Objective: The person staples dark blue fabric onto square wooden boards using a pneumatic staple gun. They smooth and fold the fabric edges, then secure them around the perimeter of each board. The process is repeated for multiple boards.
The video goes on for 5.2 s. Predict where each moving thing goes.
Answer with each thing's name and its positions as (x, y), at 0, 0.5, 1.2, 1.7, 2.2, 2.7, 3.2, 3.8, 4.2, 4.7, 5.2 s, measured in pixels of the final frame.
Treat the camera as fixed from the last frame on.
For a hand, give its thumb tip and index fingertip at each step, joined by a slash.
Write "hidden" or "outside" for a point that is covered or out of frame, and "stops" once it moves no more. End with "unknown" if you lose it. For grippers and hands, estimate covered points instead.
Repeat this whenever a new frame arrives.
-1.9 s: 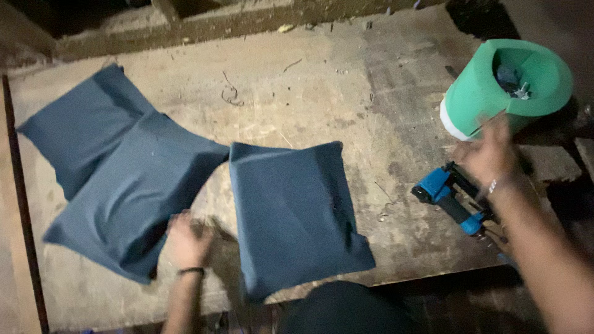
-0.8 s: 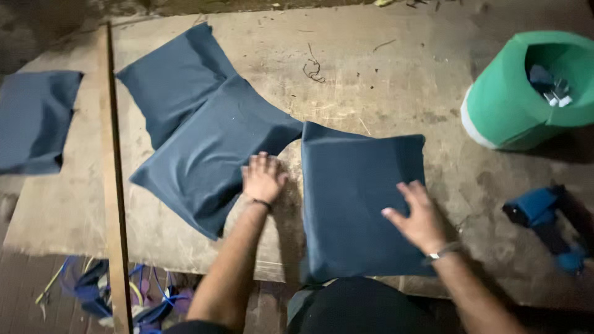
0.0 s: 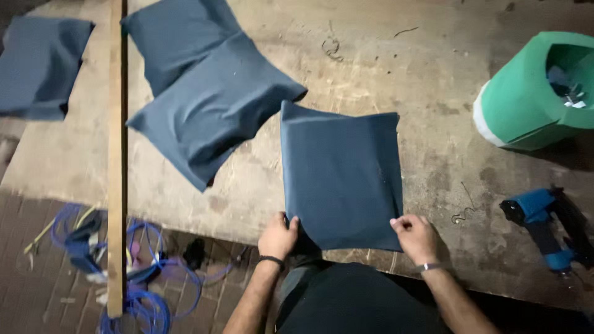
dark blue fabric piece with cream backing: (343, 178) (355, 182) (362, 196) (356, 186) (359, 193) (356, 196) (359, 193) (350, 198) (355, 188) (350, 174) (371, 125)
left hand: (295, 218)/(282, 215) (295, 216)/(294, 211) (297, 219)/(289, 222) (285, 214)/(282, 216) (292, 231)/(290, 229) (298, 184)/(285, 178) (297, 126)/(289, 122) (292, 134)/(283, 137) (295, 142)/(286, 146) (325, 180)/(303, 163) (359, 150)/(347, 130)
right hand: (392, 221)/(400, 223) (426, 206)/(415, 209) (417, 237)/(429, 242) (420, 226)/(429, 240) (430, 222)/(434, 226) (415, 229)/(420, 220) (402, 132)/(402, 137) (353, 142)/(369, 121) (300, 173)/(300, 143) (367, 181)/(396, 155) (422, 134)/(428, 118)

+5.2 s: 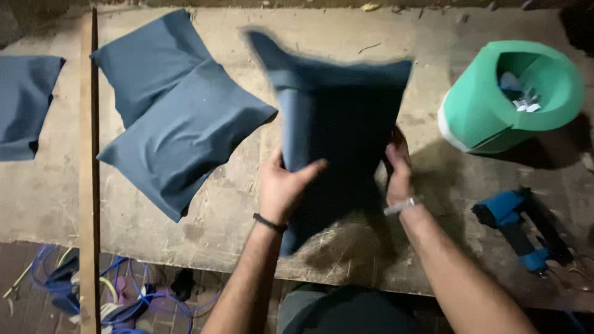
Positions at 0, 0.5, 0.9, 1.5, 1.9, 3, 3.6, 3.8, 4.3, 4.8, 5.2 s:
dark blue fabric piece with cream backing: (336, 139) (341, 128) (336, 124) (342, 124) (342, 123) (335, 121) (330, 115) (336, 124) (338, 131) (344, 134) (341, 135)
square wooden board with black lettering: hidden (330, 180) (324, 173) (328, 171) (329, 170) (324, 167) (321, 167) (328, 176) (336, 187) (341, 193) (336, 194)
blue and black pneumatic staple gun: (518, 227) (518, 227) (518, 227) (518, 227) (518, 227) (399, 243) (454, 223) (466, 227) (481, 230) stops
left hand: (319, 169)/(308, 149) (328, 234)/(346, 212) (379, 208)/(367, 176) (371, 224)/(372, 190) (377, 241)/(372, 220) (360, 217)/(360, 211) (339, 200)/(346, 187) (294, 169)/(281, 151) (272, 144)/(266, 138) (278, 136)/(274, 134) (275, 135)/(270, 137)
right hand: (387, 145)/(394, 126) (387, 250)/(381, 251) (380, 259)/(376, 269) (370, 236)/(372, 247) (371, 228)/(376, 237) (411, 259)/(411, 249) (453, 247)/(465, 226) (456, 245)/(477, 217) (384, 188)/(401, 168) (402, 147)/(411, 149) (405, 156)/(409, 154)

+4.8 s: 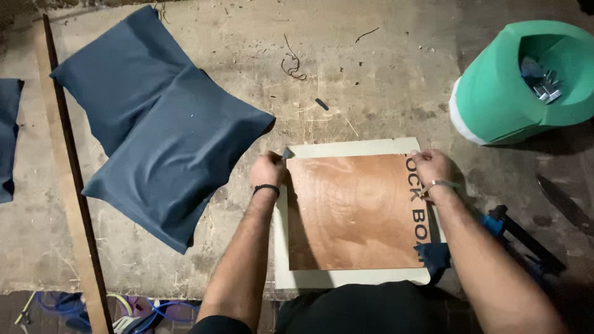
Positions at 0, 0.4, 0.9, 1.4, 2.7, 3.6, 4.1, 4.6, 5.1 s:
dark blue fabric piece with cream backing: (351, 148) (346, 149) (346, 141) (429, 71) (321, 138) (324, 121) (320, 124) (264, 157) (311, 263)
square wooden board with black lettering: (355, 212) (349, 212) (350, 206) (452, 133) (360, 137) (363, 148) (354, 134) (324, 153) (336, 197)
blue and black pneumatic staple gun: (510, 239) (510, 239) (510, 239) (510, 239) (510, 239) (487, 214) (383, 169) (438, 160) (467, 202)
left hand: (280, 160)/(275, 157) (276, 157)/(271, 160) (272, 156)/(268, 158) (313, 228)/(317, 218) (327, 177)/(307, 148) (332, 176)/(304, 130) (329, 183)/(303, 134) (292, 191)/(284, 170) (314, 277)/(306, 275)
right hand: (413, 155)/(421, 155) (415, 162)/(418, 160) (409, 145)/(410, 152) (315, 180)/(322, 185) (338, 174)/(346, 186) (474, 230)/(490, 211) (377, 189)/(378, 172) (428, 180)/(448, 165) (415, 185)/(424, 167)

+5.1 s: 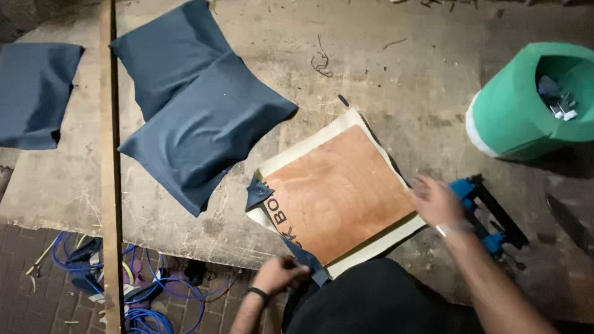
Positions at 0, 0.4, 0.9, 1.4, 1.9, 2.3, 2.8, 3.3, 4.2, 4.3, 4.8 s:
dark blue fabric piece with cream backing: (302, 252) (284, 157) (254, 158) (228, 259) (237, 230) (247, 218) (257, 200) (269, 200) (274, 181) (273, 194) (282, 172)
square wooden board with black lettering: (336, 195) (349, 173) (298, 179) (284, 238) (280, 230) (288, 223) (307, 217) (320, 221) (312, 222) (316, 220) (325, 203)
blue and black pneumatic staple gun: (480, 212) (480, 212) (480, 212) (480, 212) (480, 212) (480, 212) (480, 212) (457, 196) (317, 173) (356, 181) (390, 210)
left hand: (302, 266)/(295, 264) (299, 240)/(295, 235) (234, 169)/(251, 157) (238, 225)/(238, 195) (228, 203)/(247, 186) (244, 181)/(253, 170) (266, 180)/(268, 167) (278, 181)/(281, 164) (280, 197)/(281, 176) (275, 225)/(278, 203) (265, 227)/(272, 222)
right hand: (413, 196)/(424, 181) (385, 142)/(400, 139) (295, 130)/(285, 120) (230, 214)/(217, 209) (218, 172)/(228, 187) (243, 158)/(246, 172) (382, 185)/(400, 177) (448, 219)/(485, 202) (330, 199)/(343, 194) (361, 206)/(379, 195) (312, 233)/(315, 215)

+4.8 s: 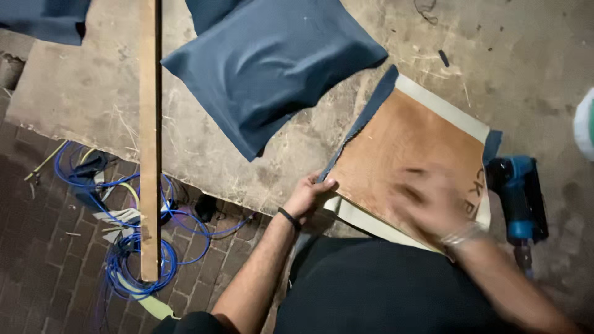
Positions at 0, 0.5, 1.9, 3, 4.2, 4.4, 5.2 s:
dark blue fabric piece with cream backing: (362, 121) (362, 118) (354, 145) (363, 133) (380, 165) (377, 148) (374, 155)
square wooden board with black lettering: (408, 167) (411, 166) (411, 172) (420, 163) (434, 176) (436, 158) (434, 172)
blue and black pneumatic staple gun: (518, 197) (518, 197) (518, 197) (441, 196) (490, 183) (490, 183) (485, 179)
left hand: (331, 179)/(336, 174) (309, 177)/(312, 177) (329, 179)/(344, 183) (358, 195)/(356, 182) (365, 143)/(378, 145) (364, 125)/(391, 135) (383, 168)/(370, 129)
right hand: (396, 197)/(400, 179) (338, 198)/(332, 173) (346, 209)/(355, 223) (444, 220)/(457, 206) (415, 161)/(414, 164) (374, 130)/(373, 149) (459, 199)/(506, 171)

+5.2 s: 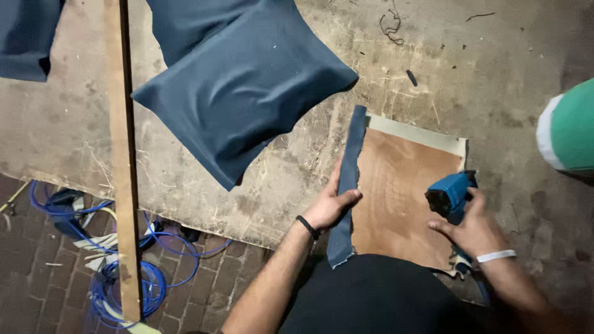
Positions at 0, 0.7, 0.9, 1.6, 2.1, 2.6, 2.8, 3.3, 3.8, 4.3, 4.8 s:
dark blue fabric piece with cream backing: (348, 181) (346, 186) (348, 187) (343, 188) (349, 176) (343, 179) (341, 167) (327, 171) (498, 101) (420, 168) (406, 159)
square wooden board with black lettering: (406, 197) (399, 207) (402, 212) (401, 195) (405, 187) (401, 194) (405, 196) (394, 196) (492, 194) (416, 232) (401, 218)
blue and black pneumatic staple gun: (455, 199) (390, 180) (386, 181) (388, 216) (379, 231) (436, 218) (516, 211) (545, 242) stops
left hand: (358, 194)/(343, 156) (356, 201)/(341, 164) (358, 201)/(342, 163) (341, 228)/(343, 196) (355, 226)/(344, 194) (353, 228)/(334, 191) (342, 223)/(326, 193) (324, 187)/(320, 169) (322, 251)/(328, 243) (324, 197)/(327, 178) (313, 187)/(317, 171)
right hand: (434, 218)/(475, 188) (395, 195)/(402, 182) (392, 195)/(396, 177) (387, 230)/(398, 219) (386, 242)/(388, 225) (433, 227)/(449, 211) (493, 213)/(521, 207) (448, 243)/(458, 242) (559, 135)/outside (342, 197)/(332, 176) (322, 192)/(319, 187)

